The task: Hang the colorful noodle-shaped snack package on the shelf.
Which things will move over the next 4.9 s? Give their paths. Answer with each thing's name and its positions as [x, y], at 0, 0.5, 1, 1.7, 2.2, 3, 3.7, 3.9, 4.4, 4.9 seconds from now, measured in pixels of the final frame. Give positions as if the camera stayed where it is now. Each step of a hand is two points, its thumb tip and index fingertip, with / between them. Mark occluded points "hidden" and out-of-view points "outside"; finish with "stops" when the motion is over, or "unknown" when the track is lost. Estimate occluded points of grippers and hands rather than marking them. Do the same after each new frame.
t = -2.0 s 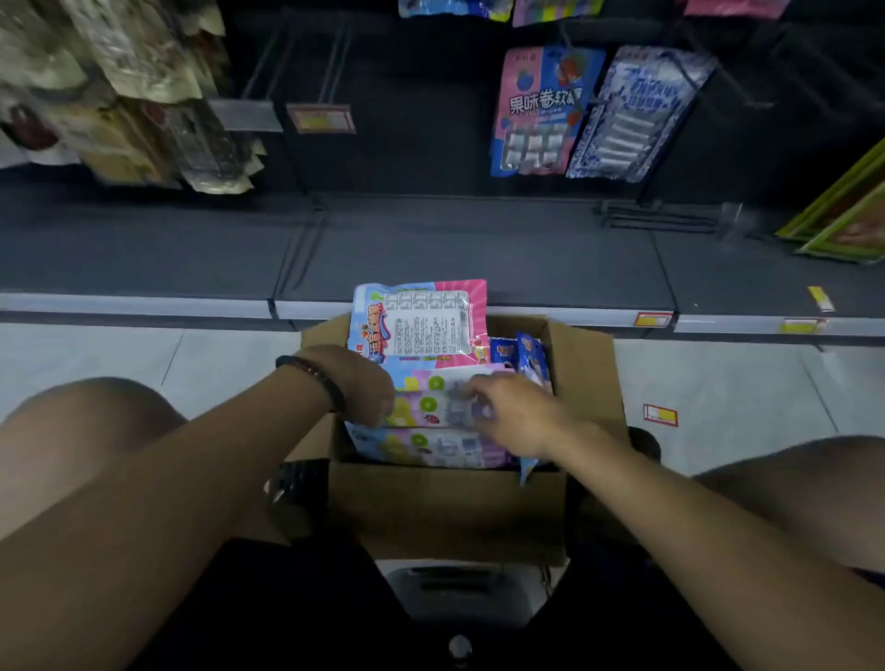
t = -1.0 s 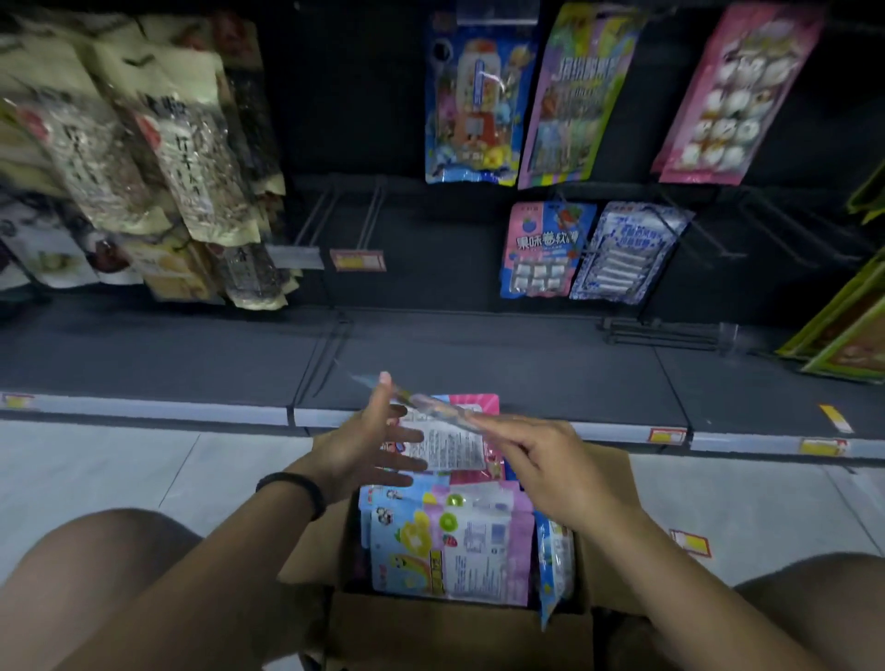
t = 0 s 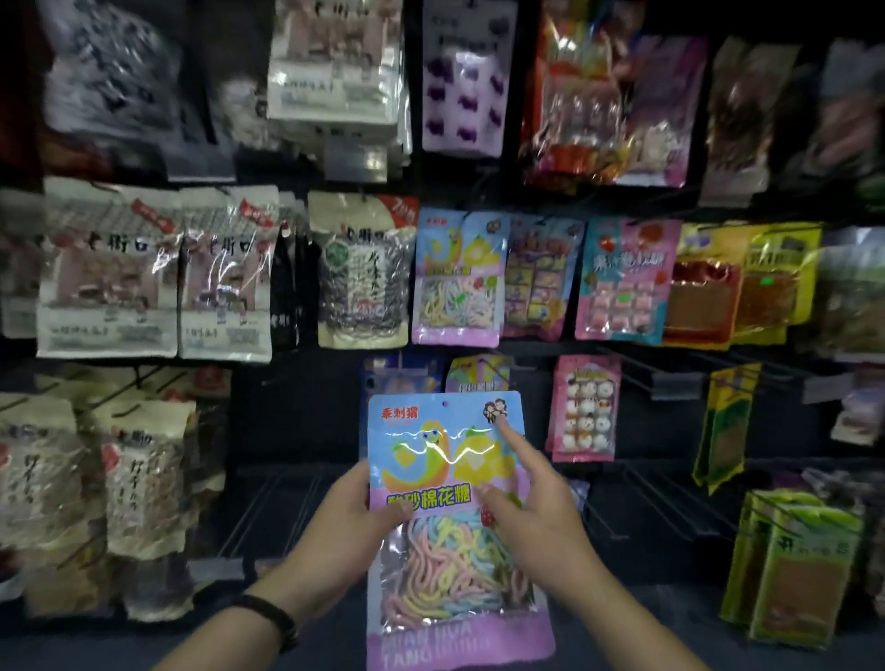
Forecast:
blue and purple noodle-shaped candy package: [454, 528] [499, 312] [488, 285] [481, 292] [468, 277] [442, 391] stops
left hand: [412, 508]/[417, 472] [470, 308]/[465, 207] [456, 280]/[465, 198] [448, 279]/[458, 210] [444, 307]/[437, 270] outside outside outside outside outside
right hand: [478, 486]/[495, 419] [489, 276]/[534, 211] [497, 239]/[522, 192] [482, 248]/[514, 208] [479, 275]/[508, 224] outside outside outside outside outside/[422, 659]

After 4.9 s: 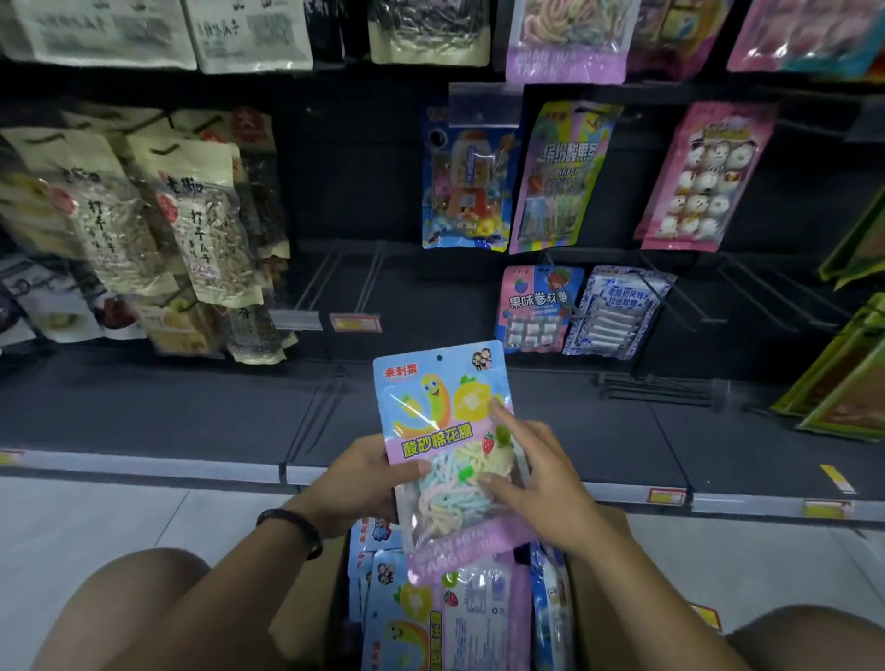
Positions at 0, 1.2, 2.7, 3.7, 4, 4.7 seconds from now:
blue and purple noodle-shaped candy package: [454, 461] outside outside hidden hidden hidden
blue and purple noodle-shaped candy package: [445, 623] [445, 623] [445, 623] [445, 623] [427, 628] [409, 463]
left hand: [424, 466]/[432, 457] outside [548, 13]/outside [400, 599]/[394, 569] [402, 604]/[395, 571] [444, 486]/[437, 490]
right hand: [484, 477]/[496, 401] outside [605, 5]/outside [471, 605]/[462, 540] [486, 614]/[471, 572] [449, 497]/[467, 526]

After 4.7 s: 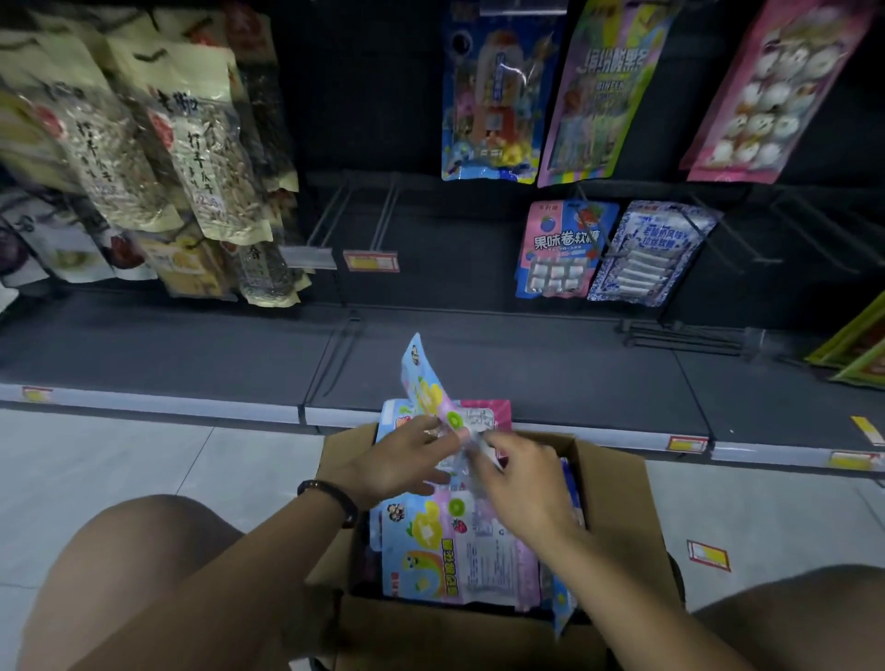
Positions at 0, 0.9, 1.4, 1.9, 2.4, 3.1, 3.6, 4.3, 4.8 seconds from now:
blue and purple noodle-shaped candy package: [442, 407] [474, 375] [555, 209] outside outside outside outside stops
left hand: [466, 430]/[459, 434] [425, 357]/[423, 312] [522, 155]/outside outside outside outside outside [422, 491]/[416, 475] [418, 497]/[411, 480]
right hand: [471, 441]/[489, 470] [501, 386]/[530, 304] [602, 144]/outside outside outside outside outside [497, 490]/[495, 472] [484, 522]/[482, 475]

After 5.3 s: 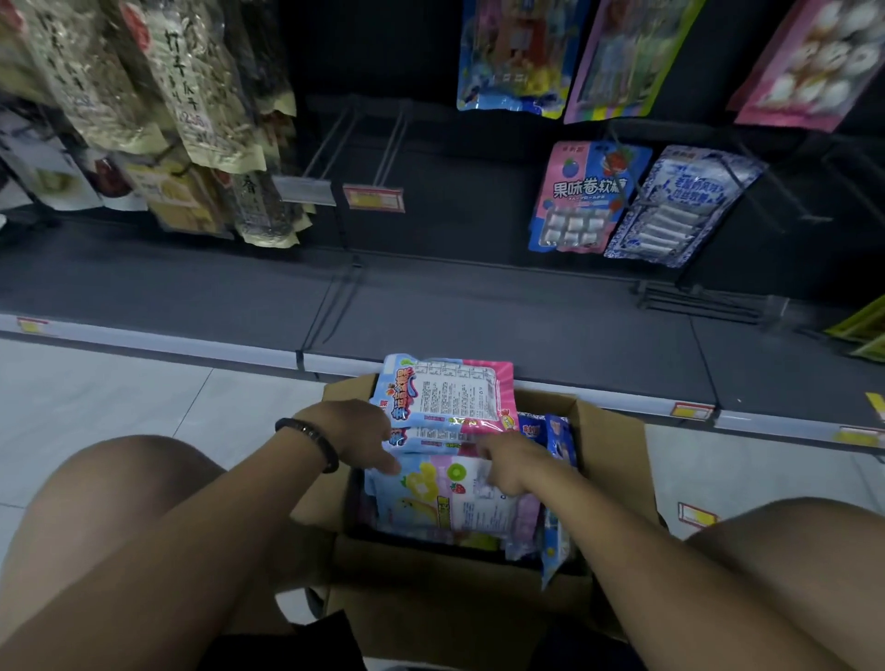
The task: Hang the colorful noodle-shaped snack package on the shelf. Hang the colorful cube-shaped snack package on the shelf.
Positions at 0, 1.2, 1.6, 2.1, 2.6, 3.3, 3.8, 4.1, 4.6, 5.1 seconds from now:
blue and purple noodle-shaped candy package: [449, 498] [495, 376] [551, 319] outside outside outside outside outside stops
left hand: [404, 465]/[382, 441] [450, 368]/[460, 358] [501, 306]/[474, 201] outside unknown
right hand: [495, 476]/[473, 453] [517, 396]/[550, 306] [577, 327]/[607, 228] outside unknown

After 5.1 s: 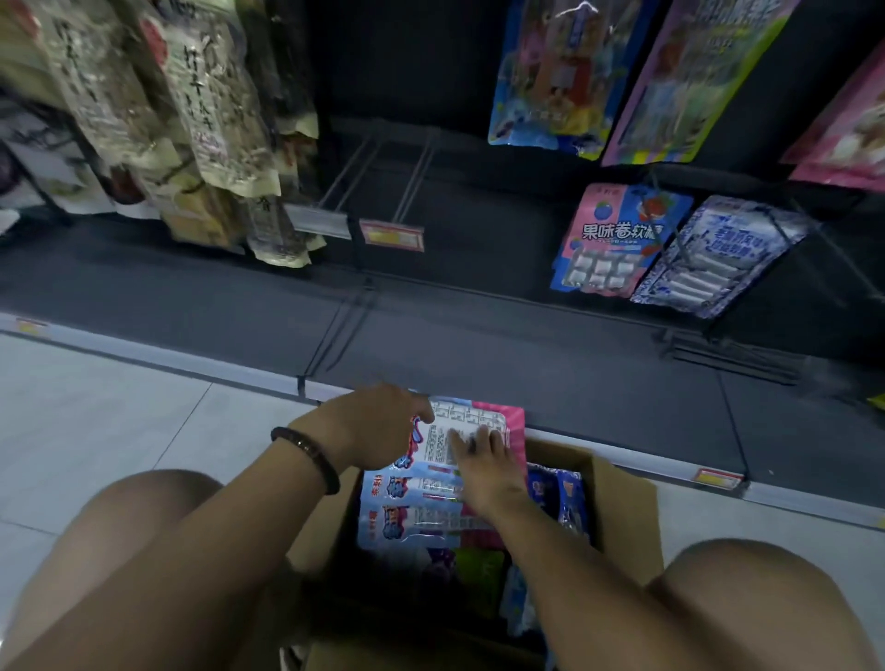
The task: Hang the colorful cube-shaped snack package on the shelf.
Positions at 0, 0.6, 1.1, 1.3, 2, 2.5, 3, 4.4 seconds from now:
blue and pink cube-shaped candy package: [459, 434] [465, 367] [570, 363] [671, 339] outside hidden outside outside
blue and pink cube-shaped candy package: [422, 488] [441, 467] [456, 485] stops
left hand: [396, 417]/[429, 413] [396, 407]/[399, 393] [487, 345]/[501, 325] [549, 317]/[565, 289] unknown
right hand: [477, 484]/[456, 427] [526, 410]/[503, 372] [617, 364]/[606, 345] [640, 364]/[744, 277] unknown

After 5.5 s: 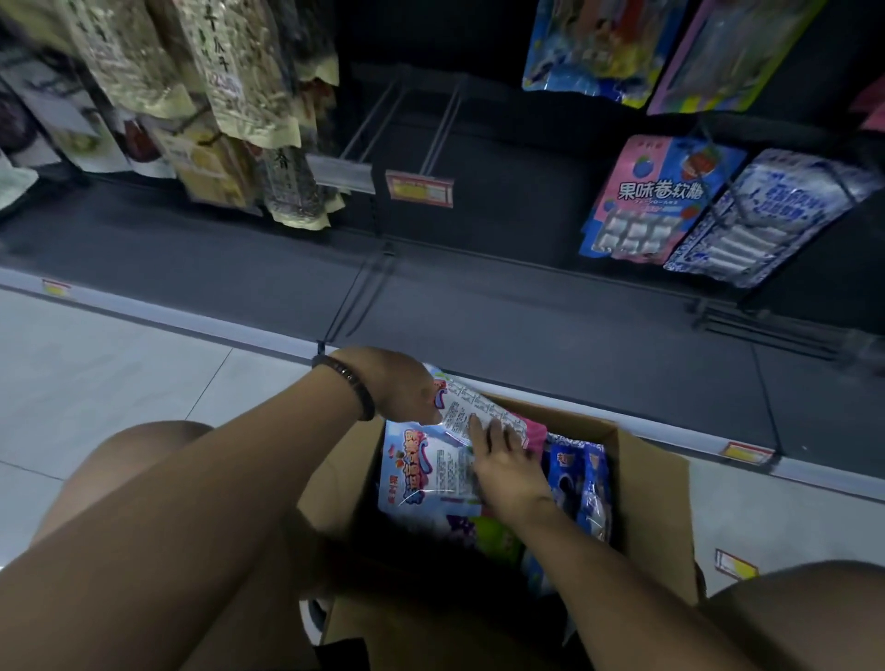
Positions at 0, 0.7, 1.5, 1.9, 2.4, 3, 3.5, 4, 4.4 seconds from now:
blue and pink cube-shaped candy package: [477, 415] [533, 347] outside hidden hidden hidden hidden hidden hidden
left hand: [442, 409]/[416, 404] [484, 355]/[480, 352] outside unknown
right hand: [497, 475]/[479, 416] [587, 380]/[578, 403] outside unknown

